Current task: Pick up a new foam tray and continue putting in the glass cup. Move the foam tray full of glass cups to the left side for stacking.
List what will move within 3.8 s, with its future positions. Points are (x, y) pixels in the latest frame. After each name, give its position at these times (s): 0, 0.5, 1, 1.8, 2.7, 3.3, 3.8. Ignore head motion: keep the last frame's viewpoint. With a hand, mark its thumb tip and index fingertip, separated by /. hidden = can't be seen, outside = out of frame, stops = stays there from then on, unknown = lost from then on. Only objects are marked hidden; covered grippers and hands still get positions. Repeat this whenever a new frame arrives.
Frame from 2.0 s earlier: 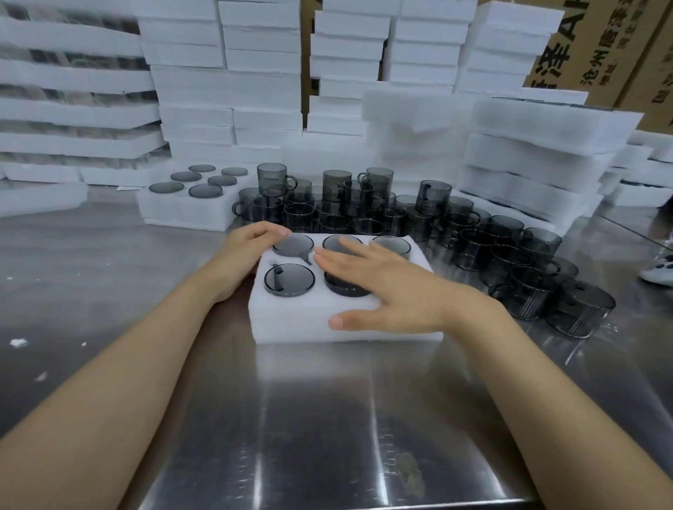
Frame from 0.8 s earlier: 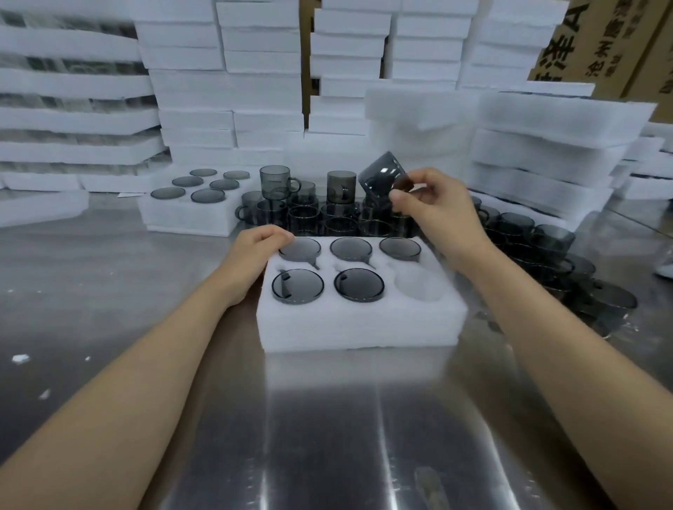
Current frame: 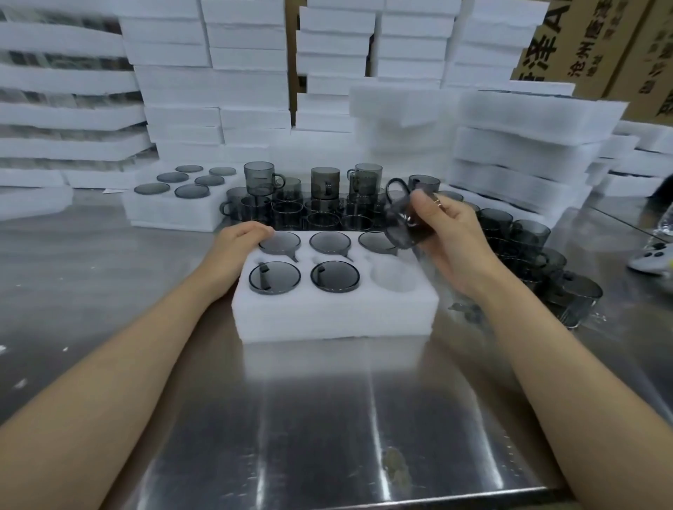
white foam tray: (334, 289) (334, 288) (335, 288) (337, 289) (123, 182) (157, 170) (169, 176)
smoky glass cup: (335, 276) (335, 276) (335, 276) (335, 276) (142, 156) hidden hidden
smoky glass cup: (408, 219) (387, 257) (391, 265) (392, 276) (158, 133) hidden hidden
left hand: (271, 227)/(279, 233) (270, 227)/(280, 234) (271, 227)/(281, 236) (281, 243)/(272, 266) (53, 198)/(53, 206) (129, 169)/(76, 177) (194, 174)/(118, 150)
right hand: (407, 192)/(394, 206) (357, 231)/(361, 225) (360, 231)/(348, 230) (367, 276)/(348, 238) (305, 256)/(287, 241) (310, 255)/(289, 244) (309, 259)/(287, 247)

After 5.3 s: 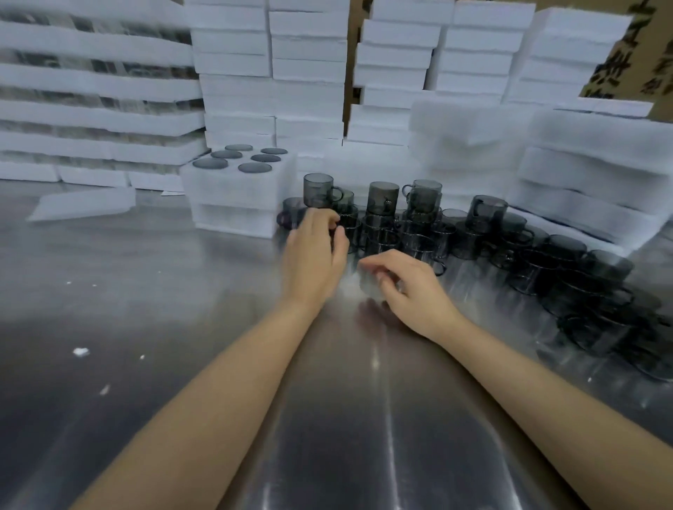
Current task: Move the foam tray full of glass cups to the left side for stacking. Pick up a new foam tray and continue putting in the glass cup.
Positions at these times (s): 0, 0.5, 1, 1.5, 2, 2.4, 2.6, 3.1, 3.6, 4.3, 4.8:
white foam tray: (469, 122) (469, 122) (485, 72) (430, 343) (397, 339) (393, 333) (395, 325) (384, 323) (388, 315) (418, 312) (420, 312)
smoky glass cup: hidden hidden hidden hidden hidden hidden hidden hidden (466, 258) (379, 231) (369, 246)
left hand: (337, 228)/(336, 219) (399, 258)/(390, 280) (382, 252)/(373, 278) (300, 241)/(319, 242) (294, 224)/(294, 232) (341, 298)/(347, 287) (332, 279)/(348, 275) (323, 280)/(293, 249) (315, 267)/(316, 254) (346, 247)/(355, 249) (341, 234)/(360, 226)
right hand: (381, 273)/(360, 263) (467, 168)/(458, 143) (481, 142)/(481, 107) (432, 446)/(434, 415) (504, 227)/(481, 226) (487, 258)/(477, 269) (447, 256)/(449, 236) (476, 248)/(481, 249) (454, 272)/(460, 264) (397, 238)/(397, 244) (380, 252)/(381, 237)

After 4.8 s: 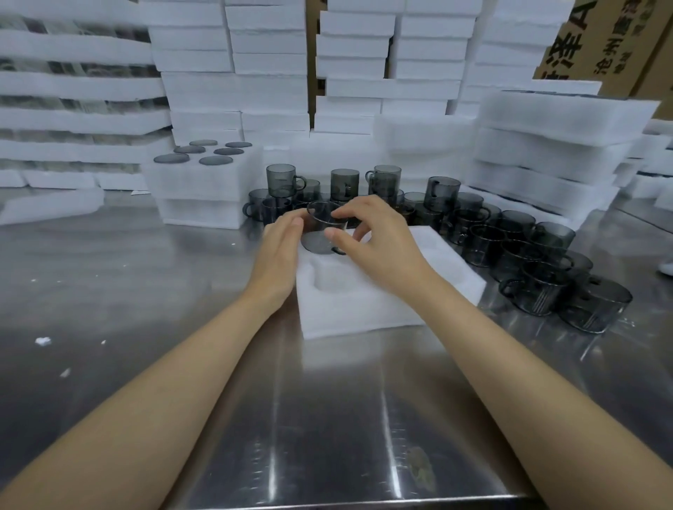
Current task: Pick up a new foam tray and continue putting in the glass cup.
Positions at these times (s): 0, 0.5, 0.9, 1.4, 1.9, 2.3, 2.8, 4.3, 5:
smoky glass cup: (324, 227) (324, 232) (323, 243) stops
smoky glass cup: (483, 245) (483, 245) (483, 245) (485, 246) (488, 247) (400, 203) (403, 207) (373, 234) (371, 240)
left hand: (294, 217)/(314, 209) (303, 220)/(318, 206) (295, 227)/(319, 230) (303, 230)/(319, 235) stops
right hand: (330, 231)/(332, 217) (342, 234)/(325, 228) (317, 257)/(308, 244) (479, 234)/(478, 218) (493, 250)/(517, 212) (410, 211)/(423, 164) (427, 197)/(422, 175) (360, 250)/(368, 216) (347, 269)/(353, 234)

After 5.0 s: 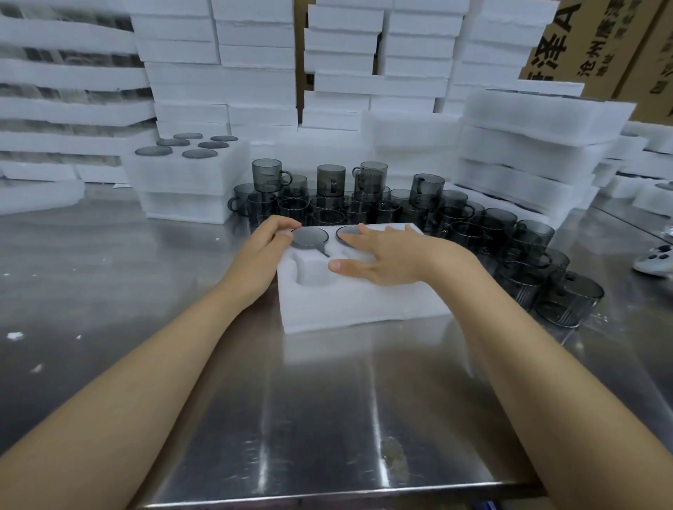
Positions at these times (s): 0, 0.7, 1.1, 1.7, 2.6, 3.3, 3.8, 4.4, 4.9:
smoky glass cup: hidden (476, 243) (451, 217) (413, 198) (396, 218) (396, 234) stops
smoky glass cup: (518, 286) hidden hidden hidden hidden hidden (500, 289) (469, 250) (400, 189)
left hand: (287, 229)/(303, 225) (288, 230)/(303, 225) (288, 230)/(304, 226) (288, 229)/(303, 226) (288, 230)/(304, 225) (288, 231)/(304, 226) (288, 230)/(304, 226) (288, 231)/(304, 225) (298, 244)/(306, 227)
right hand: (329, 264)/(337, 230) (466, 238)/(464, 232) (448, 214)/(448, 201) (432, 184)/(427, 188) (413, 219)/(393, 198) (372, 243)/(378, 223) (473, 256)/(476, 254) (442, 242)/(450, 246) (403, 199)/(403, 187)

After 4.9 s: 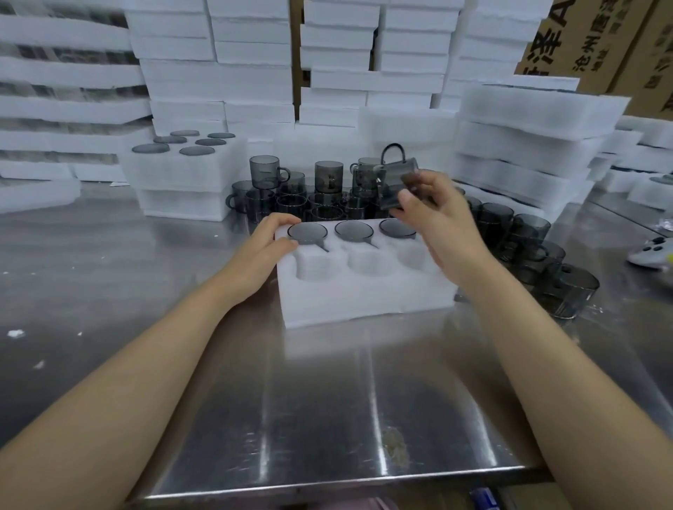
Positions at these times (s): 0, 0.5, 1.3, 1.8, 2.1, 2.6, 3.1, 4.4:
smoky glass cup: (399, 183) (384, 205) (334, 214) (330, 222) (320, 236) (315, 247) (316, 251) (314, 264)
smoky glass cup: (568, 291) (568, 291) (568, 291) (568, 291) (568, 291) (568, 291) (568, 291) (510, 276)
right hand: (401, 194)/(402, 182) (383, 192)/(385, 180) (335, 238)/(328, 197) (329, 244)/(322, 190) (313, 221)/(323, 212) (290, 263)/(307, 204) (288, 255)/(295, 228) (469, 246)/(475, 233)

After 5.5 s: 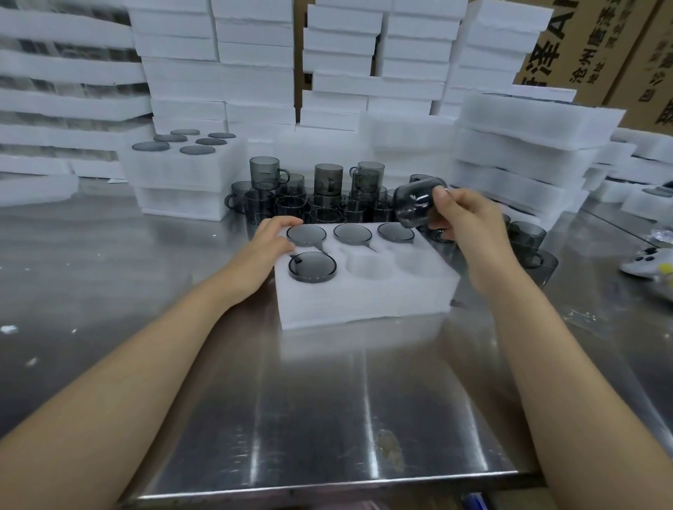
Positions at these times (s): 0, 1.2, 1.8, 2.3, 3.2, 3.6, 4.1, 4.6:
smoky glass cup: (420, 203) (365, 248) (365, 253) (364, 264) stops
smoky glass cup: (537, 268) (537, 268) (537, 268) (537, 268) (485, 271) (465, 260) (443, 224) (414, 253)
right hand: (434, 189)/(430, 205) (337, 257)/(368, 254) (336, 262)/(357, 213) (346, 274)/(348, 232) (481, 255)/(468, 231) (452, 243)/(456, 226) (439, 195)/(441, 202) (393, 233)/(411, 229)

